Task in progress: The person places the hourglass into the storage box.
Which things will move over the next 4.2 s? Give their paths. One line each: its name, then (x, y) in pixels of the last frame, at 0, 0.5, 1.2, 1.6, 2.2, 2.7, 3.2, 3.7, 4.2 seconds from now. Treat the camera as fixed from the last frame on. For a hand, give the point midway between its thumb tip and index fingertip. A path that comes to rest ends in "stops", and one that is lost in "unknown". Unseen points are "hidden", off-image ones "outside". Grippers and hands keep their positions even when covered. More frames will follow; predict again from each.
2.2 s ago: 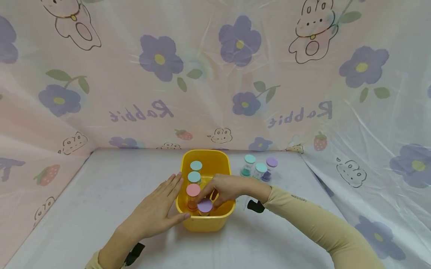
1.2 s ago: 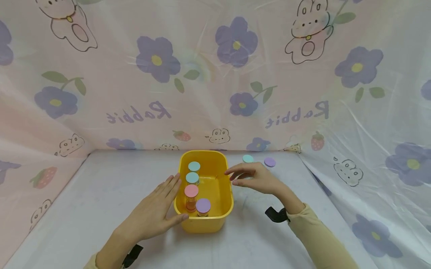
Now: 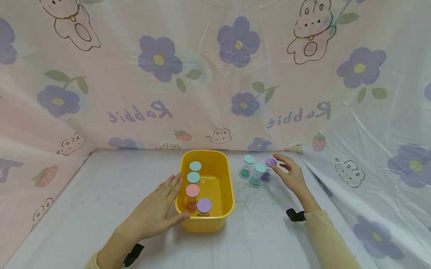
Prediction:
purple hourglass: (268, 170) (268, 170) (268, 170) (272, 167) (277, 157) (267, 152) (248, 151) (226, 156) (214, 164)
right hand: (276, 162) (274, 163) (273, 163) (278, 160) (284, 151) (274, 145) (255, 143) (230, 149) (214, 158)

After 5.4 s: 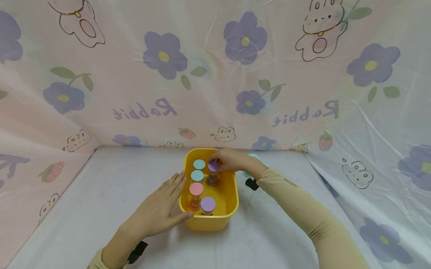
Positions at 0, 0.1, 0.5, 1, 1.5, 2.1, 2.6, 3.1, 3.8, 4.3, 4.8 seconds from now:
right hand: (214, 169) (214, 169) (213, 170) (215, 167) (231, 157) (262, 154) (268, 163) (267, 168) (267, 169) (268, 166) (267, 161)

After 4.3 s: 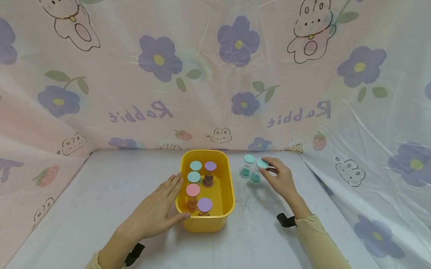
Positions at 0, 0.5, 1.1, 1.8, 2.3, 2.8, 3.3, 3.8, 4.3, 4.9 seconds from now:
teal hourglass: (259, 171) (255, 168) (247, 164) (225, 169) (215, 176) (213, 180) (209, 182) stops
right hand: (263, 166) (261, 161) (252, 157) (228, 162) (216, 171) (212, 176) (210, 176) stops

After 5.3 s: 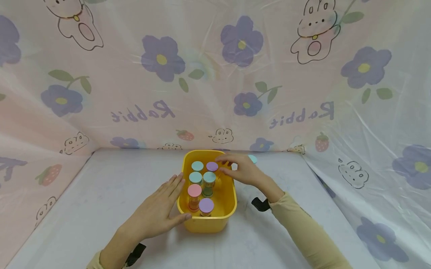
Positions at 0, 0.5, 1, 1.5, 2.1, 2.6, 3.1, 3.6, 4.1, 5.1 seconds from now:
teal hourglass: (253, 160) (253, 160) (253, 160) (249, 167) (250, 168) (250, 167) (251, 163) (248, 160) (245, 156) (222, 174)
right hand: (219, 167) (243, 152) (252, 154) (251, 160) (251, 160) (252, 160) (253, 156) (250, 152) (248, 148) (222, 167)

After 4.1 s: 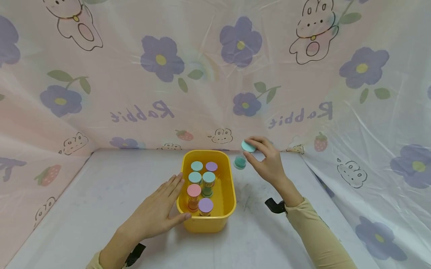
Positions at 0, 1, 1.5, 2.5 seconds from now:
teal hourglass: (244, 155) (221, 171) (214, 183) (211, 194)
right hand: (247, 148) (222, 166) (213, 179) (212, 193)

